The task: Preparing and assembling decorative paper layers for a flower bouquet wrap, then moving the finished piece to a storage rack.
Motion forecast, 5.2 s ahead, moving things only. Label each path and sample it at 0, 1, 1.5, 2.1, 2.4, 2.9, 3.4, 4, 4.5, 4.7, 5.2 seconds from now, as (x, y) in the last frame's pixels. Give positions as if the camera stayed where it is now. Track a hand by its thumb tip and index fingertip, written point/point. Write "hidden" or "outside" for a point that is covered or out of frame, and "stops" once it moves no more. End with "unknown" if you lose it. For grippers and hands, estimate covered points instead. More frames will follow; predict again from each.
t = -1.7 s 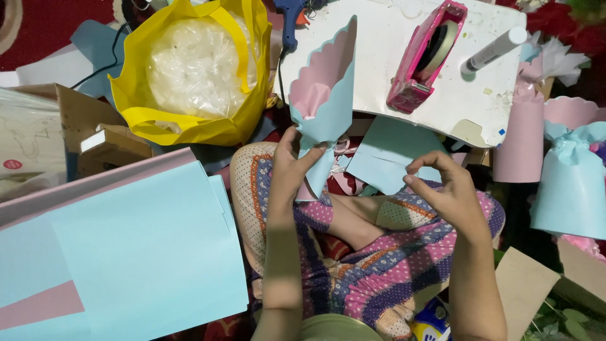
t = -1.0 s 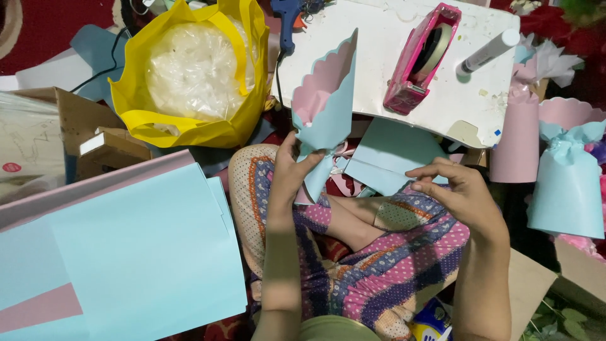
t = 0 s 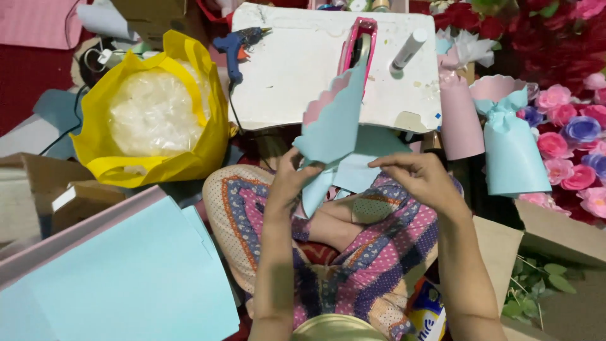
blue and pink scalloped paper bouquet wrap: (333, 134) outside hidden hidden hidden hidden hidden hidden hidden hidden hidden
left hand: (324, 168)/(318, 150) outside unknown
right hand: (385, 170)/(373, 165) outside unknown

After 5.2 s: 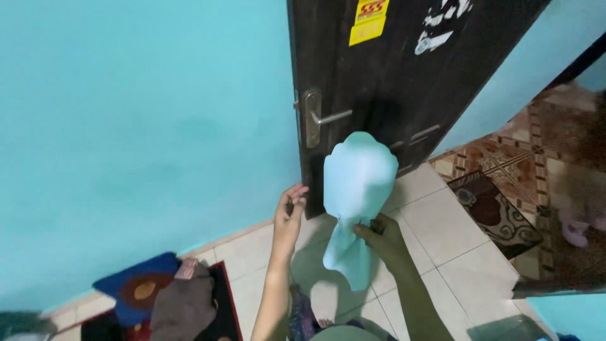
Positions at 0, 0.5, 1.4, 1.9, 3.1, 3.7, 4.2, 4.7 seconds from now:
blue and pink scalloped paper bouquet wrap: (358, 199) (330, 117) (423, 201) (536, 280) outside outside outside (382, 334)
dark wooden door: (398, 81) (357, 19) (476, 63) outside outside outside outside hidden
left hand: (303, 198)/(301, 185) (311, 93)/(297, 71) (369, 151)/(383, 153) (501, 240)/(502, 234) outside outside outside (421, 303)/(386, 339)
right hand: (347, 219)/(355, 222) (317, 134)/(319, 134) (386, 200)/(388, 207) (490, 265)/(493, 280) outside outside outside (407, 307)/(391, 299)

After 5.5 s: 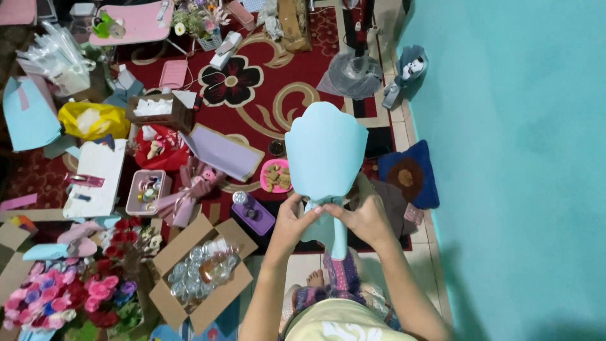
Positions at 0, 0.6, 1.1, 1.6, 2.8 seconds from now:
blue and pink scalloped paper bouquet wrap: (325, 169) outside outside outside outside
left hand: (328, 208)/(318, 183) outside/(286, 8) outside outside outside
right hand: (319, 203)/(343, 183) outside outside outside outside

